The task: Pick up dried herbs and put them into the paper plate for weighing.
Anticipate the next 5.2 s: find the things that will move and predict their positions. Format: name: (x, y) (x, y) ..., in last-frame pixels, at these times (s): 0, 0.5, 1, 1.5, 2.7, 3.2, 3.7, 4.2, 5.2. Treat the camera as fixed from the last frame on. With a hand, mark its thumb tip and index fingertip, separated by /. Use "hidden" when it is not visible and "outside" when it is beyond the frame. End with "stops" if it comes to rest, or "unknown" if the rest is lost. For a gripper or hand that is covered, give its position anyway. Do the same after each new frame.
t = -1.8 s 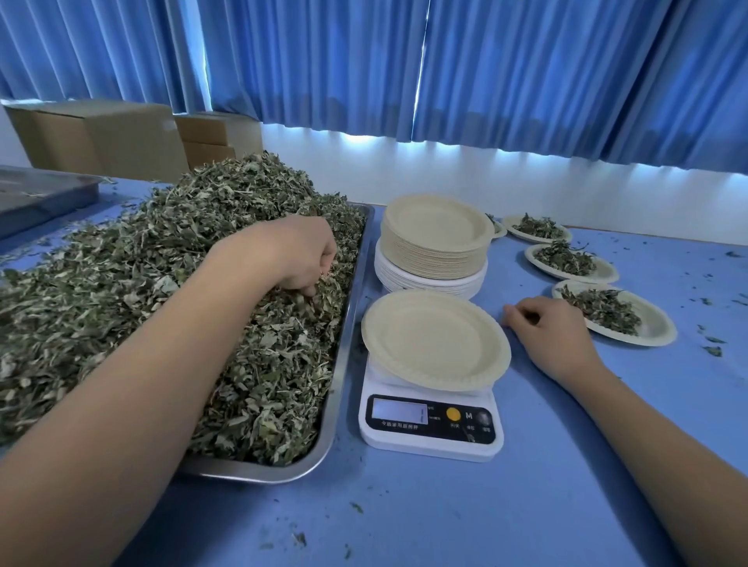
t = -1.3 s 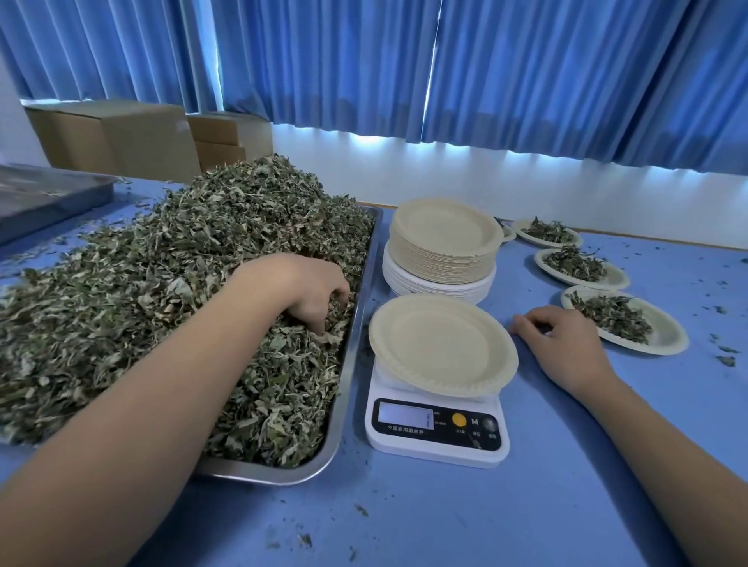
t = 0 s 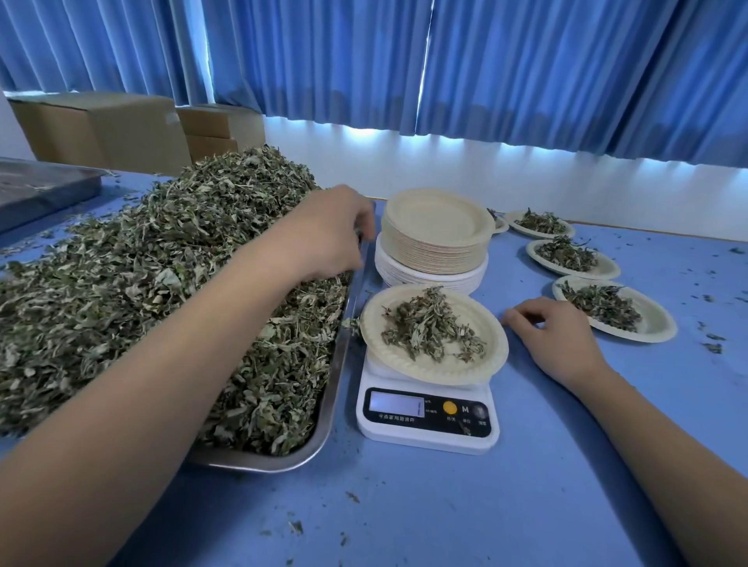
pinch of dried herbs: hidden hidden hidden hidden hidden hidden (331, 263) (406, 266) hidden
left hand: (358, 262)/(371, 243) (305, 326)/(309, 307) (303, 273)/(322, 276) (295, 243)/(314, 254) (327, 311)/(333, 278) (307, 324)/(309, 306) (331, 278)/(336, 269) (405, 285)/(409, 272) (312, 324)/(324, 299)
right hand: (509, 312)/(505, 327) (496, 367)/(525, 379) (497, 392)/(526, 400) (507, 381)/(534, 390) (519, 348)/(549, 358) (518, 348)/(549, 359) (517, 348)/(548, 359) stops

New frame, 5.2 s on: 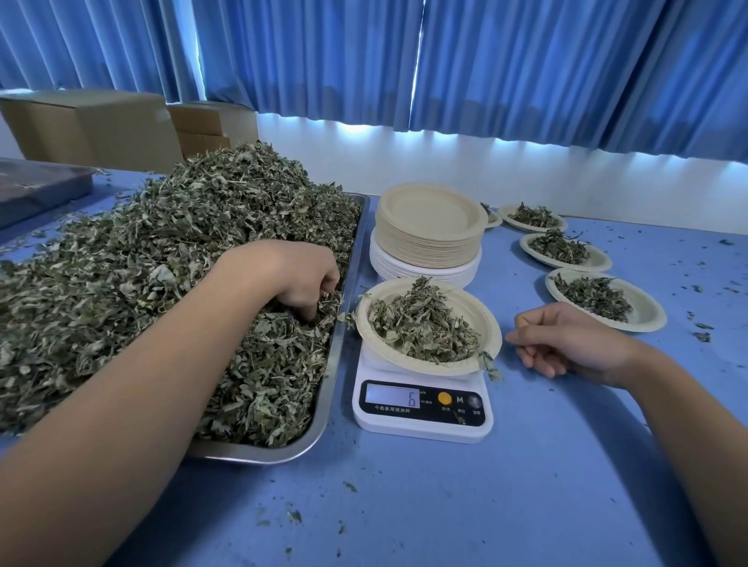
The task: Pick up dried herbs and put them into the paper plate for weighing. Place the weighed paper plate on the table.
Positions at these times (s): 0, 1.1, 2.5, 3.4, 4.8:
beige paper plate: (428, 326) (429, 330) (563, 257) (645, 227) (608, 233)
bunch of dried herbs: (423, 321) (424, 326) (564, 255) (642, 222) (604, 229)
left hand: (308, 319)/(319, 295) (398, 300)/(386, 295) (540, 232)/(526, 245) (595, 213)/(606, 220) (571, 168)/(589, 178)
right hand: (506, 340)/(535, 351) (490, 355)/(482, 348) (618, 249)/(614, 259) (691, 233)/(692, 235) (591, 153)/(588, 155)

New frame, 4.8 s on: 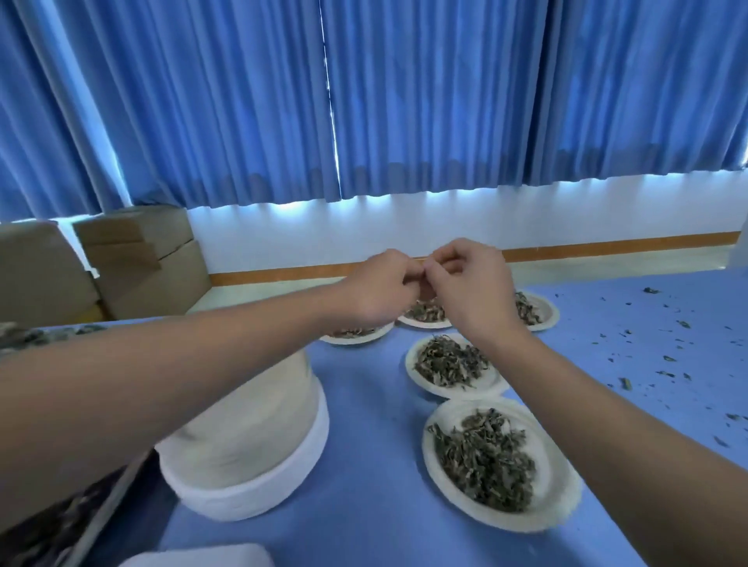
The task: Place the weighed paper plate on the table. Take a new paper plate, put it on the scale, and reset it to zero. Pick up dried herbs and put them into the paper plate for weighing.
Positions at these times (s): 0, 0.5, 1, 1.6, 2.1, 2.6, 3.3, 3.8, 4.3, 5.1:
beige paper plate: (240, 403) (240, 403) (240, 403) (240, 403) (240, 403) (203, 379) outside outside stops
left hand: (413, 287)/(430, 302) (173, 451)/(190, 450) (177, 457)/(200, 440) (178, 450)/(196, 437) (179, 452)/(196, 439) (169, 428)/(189, 421) outside outside outside outside
right hand: (431, 265)/(428, 268) (206, 447)/(211, 440) (203, 447)/(233, 441) (204, 451)/(234, 439) (197, 457)/(229, 446) (163, 431)/(215, 411) outside outside outside (347, 526)/(349, 547)

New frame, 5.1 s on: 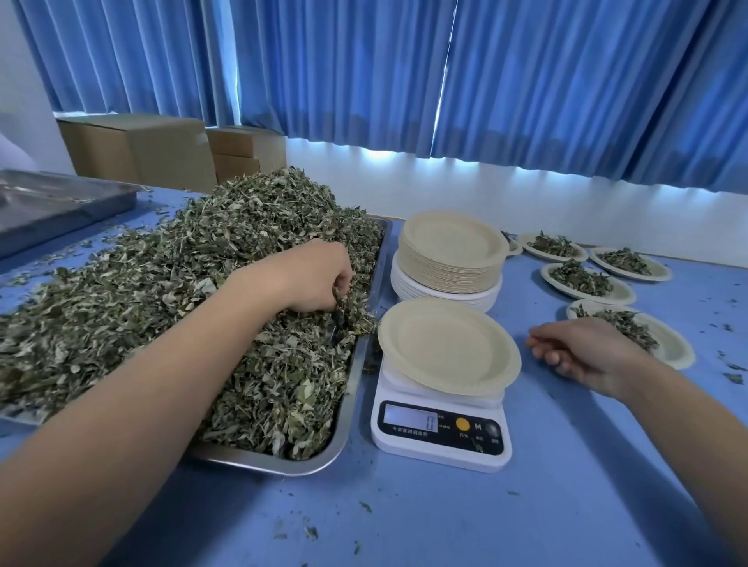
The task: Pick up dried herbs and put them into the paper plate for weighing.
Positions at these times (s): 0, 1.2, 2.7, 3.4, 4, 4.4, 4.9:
clump of dried herbs: (351, 311) (355, 321) (446, 340) stops
left hand: (331, 300)/(340, 298) (340, 339)/(355, 307) (451, 342)/(461, 320) (349, 340)/(351, 323) (370, 326)/(372, 309) (331, 353)/(339, 335) (322, 360)/(334, 350)

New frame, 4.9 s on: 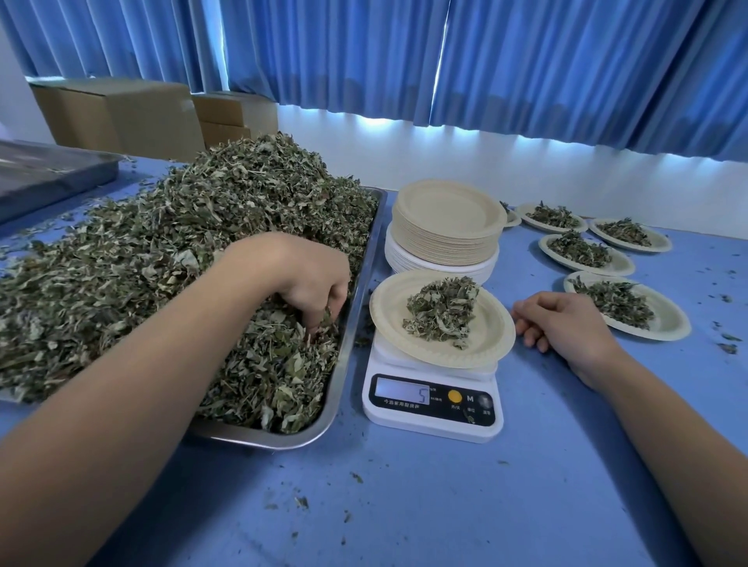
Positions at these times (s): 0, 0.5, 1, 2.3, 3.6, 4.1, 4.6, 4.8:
pinch of dried herbs: hidden (343, 256) (413, 289) (395, 301) hidden hidden hidden hidden
pinch of dried herbs: hidden hidden hidden (352, 247) (412, 247) hidden hidden hidden
left hand: (313, 334)/(326, 323) (342, 277)/(349, 257) (422, 294)/(440, 259) (348, 262)/(364, 254) (402, 247)/(412, 237) (361, 254)/(368, 262) (321, 314)/(327, 303) (341, 293)/(340, 286)

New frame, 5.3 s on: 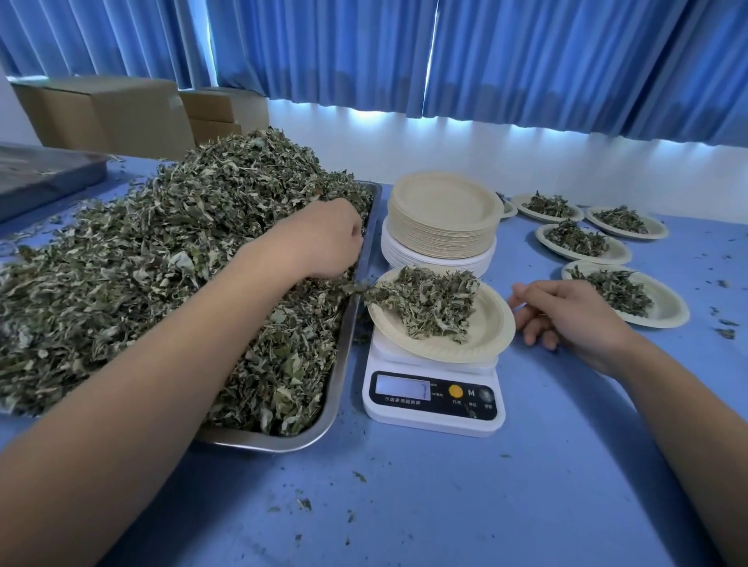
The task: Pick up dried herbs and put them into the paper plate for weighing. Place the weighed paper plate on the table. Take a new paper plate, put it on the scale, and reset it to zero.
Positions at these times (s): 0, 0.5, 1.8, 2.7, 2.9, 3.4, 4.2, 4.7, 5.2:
beige paper plate: (441, 314) (438, 317) (583, 254) (684, 271) (679, 267) (694, 268) stops
clump of dried herbs: (436, 303) (431, 304) (587, 240) (689, 263) (683, 260) (690, 259) stops
left hand: (348, 238)/(345, 254) (333, 249)/(333, 262) (506, 256)/(537, 264) (657, 237)/(639, 229) (657, 231)/(657, 232) (578, 178)/(587, 191) (429, 214)/(429, 210) (430, 221)/(431, 217) (430, 220)/(433, 216)
right hand: (512, 285)/(508, 311) (492, 302)/(499, 325) (653, 269)/(653, 278) (738, 283)/(738, 286) (733, 276)/(736, 285) (606, 180)/(600, 188) (438, 224)/(433, 231) (440, 222)/(442, 232) (441, 219)/(449, 233)

